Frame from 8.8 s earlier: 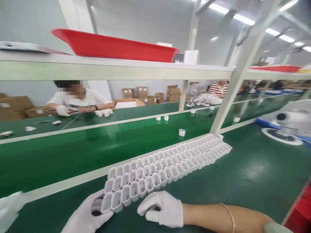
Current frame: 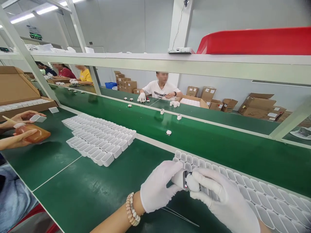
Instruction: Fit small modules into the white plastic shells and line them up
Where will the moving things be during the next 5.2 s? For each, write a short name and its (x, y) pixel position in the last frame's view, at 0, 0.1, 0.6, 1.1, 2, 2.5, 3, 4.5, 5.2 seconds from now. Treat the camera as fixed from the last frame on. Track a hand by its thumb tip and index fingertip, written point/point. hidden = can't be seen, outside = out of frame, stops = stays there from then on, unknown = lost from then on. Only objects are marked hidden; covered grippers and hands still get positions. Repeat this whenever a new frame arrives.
white plastic shell: (179, 179) (178, 179) (180, 182) (183, 182) (196, 195) (205, 192) (205, 197) (207, 189) (259, 169)
small module with white cap: (192, 182) (192, 182) (191, 184) (188, 181) (198, 193) (202, 189) (205, 195) (206, 186) (261, 166)
left hand: (180, 185)/(184, 165) (180, 185)/(184, 165) (180, 186)/(186, 168) (182, 186)/(182, 165) (186, 198)/(191, 175) (185, 192)/(185, 172) (188, 199)/(187, 177) (171, 171)/(173, 158) (171, 170)/(171, 171)
right hand: (194, 188)/(192, 178) (194, 189)/(192, 179) (195, 190)/(193, 179) (183, 197)/(182, 166) (199, 196)/(194, 201) (201, 201)/(195, 174) (184, 199)/(185, 182) (193, 164)/(191, 173) (214, 146)/(215, 143)

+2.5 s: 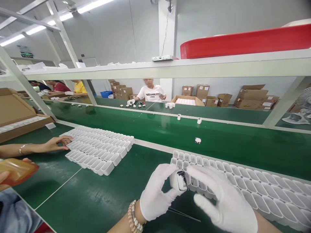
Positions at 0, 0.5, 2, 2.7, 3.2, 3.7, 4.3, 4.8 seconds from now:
white plastic shell: (178, 181) (181, 186) (192, 181) (233, 157) stops
white plastic shell: (173, 162) (173, 162) (173, 162) (171, 165) (171, 167) (168, 167) (179, 183) (178, 184)
small module with white cap: (182, 181) (185, 185) (192, 179) (234, 155) stops
small module with white cap: (198, 140) (198, 140) (198, 140) (198, 140) (198, 140) (259, 149) (194, 189) (192, 188)
left hand: (182, 189)/(179, 169) (184, 195)/(181, 174) (170, 172)/(172, 159) (171, 170)/(170, 172) (171, 170)/(172, 168) (173, 170)/(168, 160) (180, 187)/(181, 174) (181, 190)/(183, 174)
right hand: (195, 195)/(188, 170) (181, 196)/(181, 179) (189, 162)/(188, 170) (210, 141)/(211, 139) (244, 147)/(245, 145) (241, 142)/(240, 142) (198, 197)/(192, 174) (198, 198)/(190, 184)

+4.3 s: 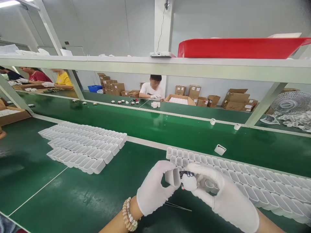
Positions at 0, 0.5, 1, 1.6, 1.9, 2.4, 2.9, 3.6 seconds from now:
white plastic shell: (173, 177) (173, 177) (172, 178) (172, 180) (173, 181) (175, 184) (183, 204) (179, 208)
small module with white cap: (189, 181) (185, 178) (183, 179) (181, 180) (181, 180) (179, 182) hidden hidden
left hand: (174, 182)/(176, 169) (175, 184)/(178, 169) (176, 185)/(179, 169) (177, 185)/(180, 169) (179, 189)/(181, 173) (182, 188)/(180, 173) (193, 232)/(190, 200) (188, 214)/(171, 205)
right hand: (191, 190)/(185, 169) (191, 191)/(184, 178) (191, 188)/(181, 179) (191, 188)/(182, 177) (188, 187)/(180, 182) (179, 196)/(179, 176) (182, 187)/(177, 195) (174, 204)/(185, 202)

